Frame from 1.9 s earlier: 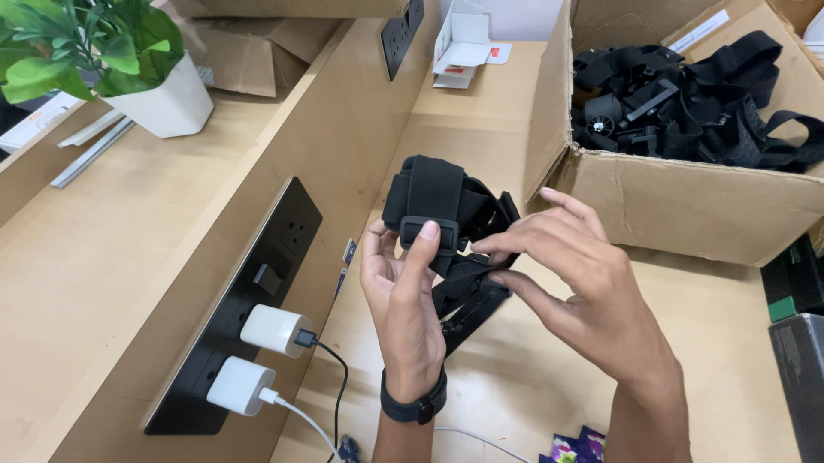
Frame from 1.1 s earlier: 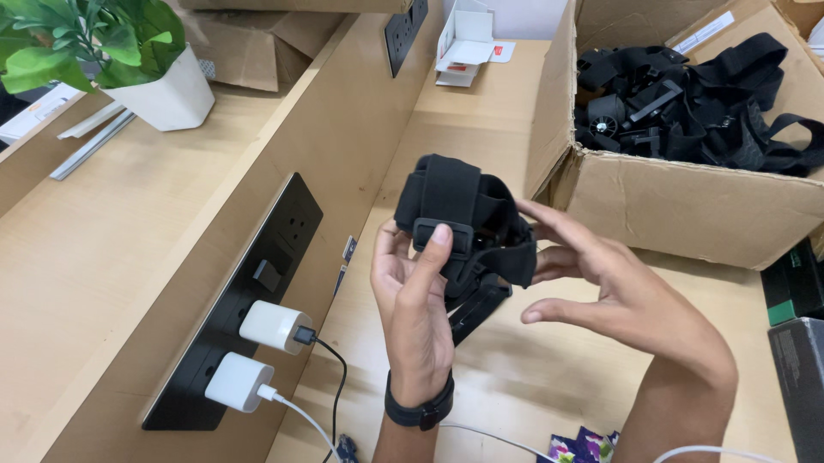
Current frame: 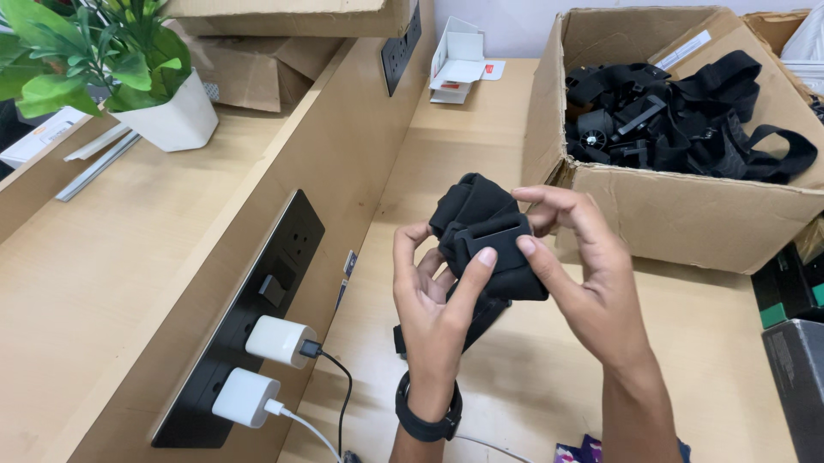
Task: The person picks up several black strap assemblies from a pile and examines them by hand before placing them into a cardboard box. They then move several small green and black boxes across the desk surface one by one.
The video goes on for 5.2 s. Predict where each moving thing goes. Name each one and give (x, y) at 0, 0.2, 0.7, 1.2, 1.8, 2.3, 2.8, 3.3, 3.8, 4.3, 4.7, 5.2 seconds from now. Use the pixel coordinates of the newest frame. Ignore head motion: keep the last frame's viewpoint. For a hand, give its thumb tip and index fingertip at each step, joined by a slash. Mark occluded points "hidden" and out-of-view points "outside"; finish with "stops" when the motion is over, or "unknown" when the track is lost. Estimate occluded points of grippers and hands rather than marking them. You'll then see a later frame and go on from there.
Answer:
black strap bundle with buckle: (487, 238) (493, 245) (491, 213) (645, 78) (661, 58) (661, 58) hidden hidden hidden hidden hidden hidden
black strap with screw mount: (479, 319) (479, 319) (479, 319) (479, 319) (479, 319) (479, 319) (479, 292) (478, 290) (491, 263) (509, 267) (478, 256) (470, 259)
left hand: (486, 254)/(446, 225) (485, 255)/(457, 217) (470, 241)/(445, 201) (492, 238)/(468, 208) (491, 240)/(463, 213) (480, 243)/(452, 208) (465, 258)/(440, 215) (466, 256)/(439, 214) (476, 260)/(438, 217) (494, 268)/(474, 226) (456, 254)/(445, 228) (490, 281)/(472, 243)
right hand: (519, 241)/(519, 196) (496, 269)/(495, 202) (500, 231)/(488, 190) (644, 78)/(646, 70) (652, 77)/(695, 38) (520, 178)/(523, 139) (438, 325)/(431, 305) (425, 333)/(435, 331) (535, 242)/(523, 230) (587, 260)/(576, 242) (545, 261)/(532, 242) (526, 257)/(510, 236)

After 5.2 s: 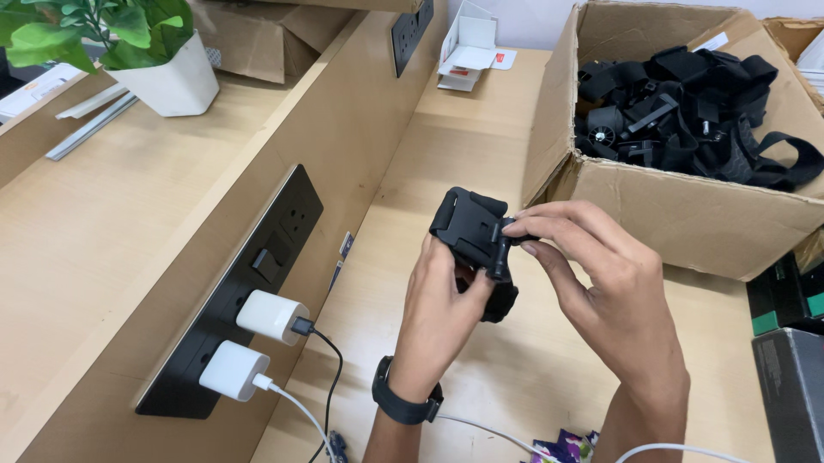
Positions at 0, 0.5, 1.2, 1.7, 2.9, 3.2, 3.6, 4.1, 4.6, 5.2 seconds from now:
black strap with screw mount: (474, 244) (464, 235) (483, 255) (512, 268) (523, 266) (515, 263) (520, 272) (551, 227) (566, 219) (522, 229)
left hand: (491, 269)/(476, 230) (474, 239)/(461, 196) (475, 232)/(474, 224) (493, 246)/(499, 236) (496, 240)/(496, 245) (488, 240)/(496, 218) (445, 222)/(502, 225) (519, 243)/(501, 203) (526, 254)/(513, 218) (497, 242)/(475, 220)
right hand: (530, 246)/(516, 223) (517, 262)/(506, 237) (518, 269)/(512, 238) (565, 234)/(549, 208) (544, 310)/(552, 210) (528, 291)/(530, 208) (526, 281)/(539, 240) (548, 211)/(569, 194) (556, 208)/(582, 177) (515, 345)/(539, 203)

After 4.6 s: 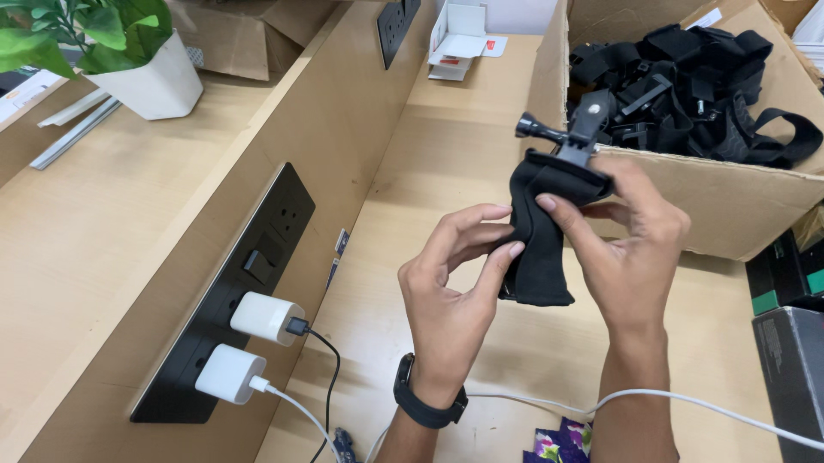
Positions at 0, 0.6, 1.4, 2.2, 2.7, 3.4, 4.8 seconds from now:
black strap with screw mount: (551, 206) (505, 219) (536, 245) (531, 230) (620, 115) (611, 111) (609, 109)
left hand: (515, 243)/(500, 206) (485, 232)/(461, 210) (513, 244)/(478, 194) (558, 273)/(481, 173) (522, 243)/(449, 170) (507, 239)/(463, 186) (507, 318)/(489, 269)
right hand: (545, 193)/(570, 161) (507, 335)/(526, 190) (519, 284)/(541, 213) (522, 272)/(538, 210) (581, 147)/(640, 104) (623, 116)/(637, 83) (556, 238)/(562, 210)

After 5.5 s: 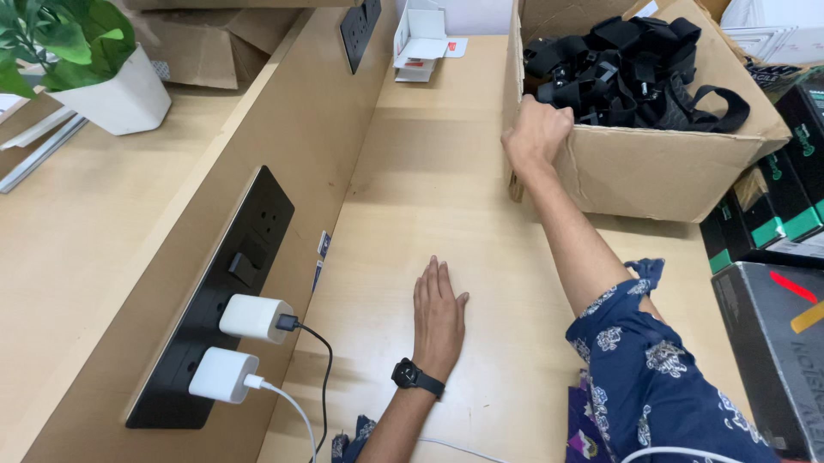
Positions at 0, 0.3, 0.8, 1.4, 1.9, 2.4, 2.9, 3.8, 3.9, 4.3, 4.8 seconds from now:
large open cardboard box: (636, 113) (631, 108) (517, 118) (510, 111) (531, 93) (533, 105) (535, 105) (489, 104) (488, 102) (482, 116) (482, 116)
small green and black box: (811, 152) (811, 152) (811, 152) (811, 152) (811, 152) (811, 152) (811, 152) (811, 152) (811, 152) (811, 152) outside
right hand: (514, 131)/(524, 118) (511, 139)/(519, 116) (553, 194)/(545, 156) (483, 162)/(487, 126) (542, 148)/(562, 115) (527, 170)/(536, 127) (464, 174)/(469, 135) (416, 157)/(417, 122) (417, 155)/(416, 117) (416, 194)/(411, 127) (756, 138)/outside

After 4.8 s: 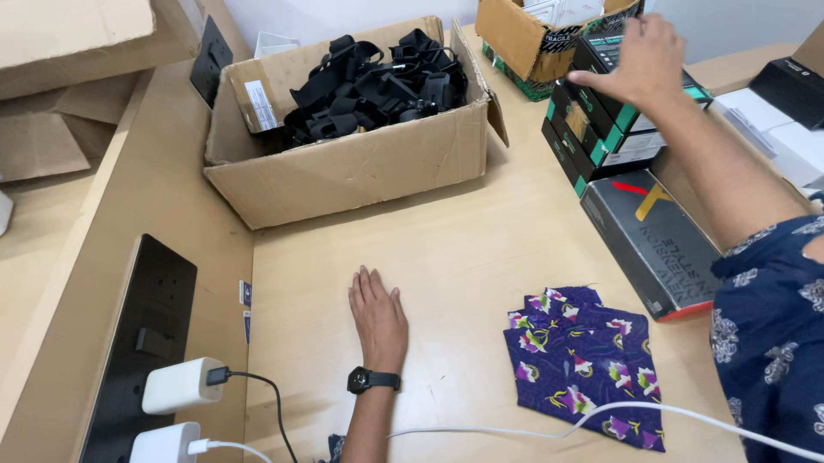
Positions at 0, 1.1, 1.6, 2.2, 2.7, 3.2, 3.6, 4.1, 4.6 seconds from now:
small green and black box: (633, 75) (378, 276) (255, 294) (248, 285) stops
small green and black box: (615, 118) (615, 118) (615, 118) (618, 100) (594, 127) (337, 292) (259, 353) stops
taped green and black box: (595, 136) (595, 136) (595, 136) (595, 136) (595, 136) (595, 136) (595, 136) (600, 120) (593, 138)
left hand: (395, 290)/(374, 271) (432, 311)/(424, 315) (439, 313)/(430, 315) (437, 312)/(427, 302) (433, 309)/(425, 299) (433, 313)/(425, 314) (437, 316)/(429, 303) (445, 316)/(424, 280) (445, 314)/(423, 277)
right hand: (572, 83)/(629, 32) (405, 292)/(401, 223) (290, 302)/(306, 259) (577, 145)/(633, 82) (583, 172)/(635, 110) (376, 297)/(385, 253) (338, 338)/(321, 313) (578, 136)/(628, 104) (572, 169)/(633, 135)

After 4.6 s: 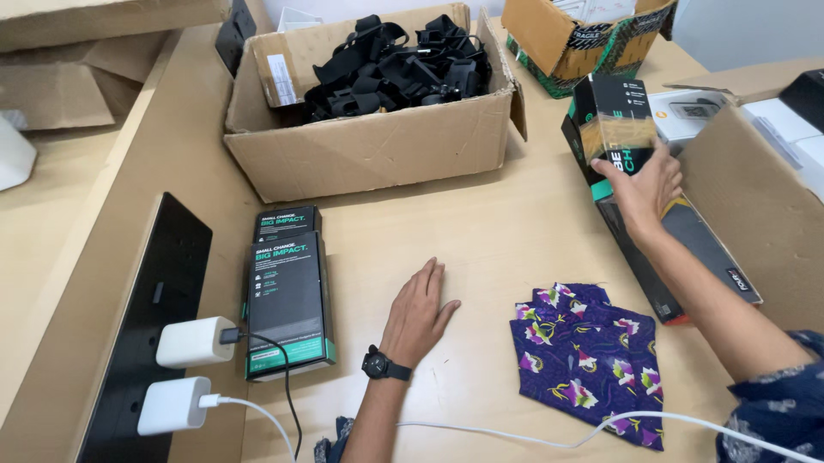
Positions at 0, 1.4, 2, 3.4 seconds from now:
taped green and black box: (618, 135) (302, 271) stops
small green and black box: (583, 148) (624, 135) (452, 152) (276, 268)
right hand: (593, 166)/(657, 136) (598, 172)/(662, 136) (481, 192)/(494, 154) (575, 175)/(637, 150)

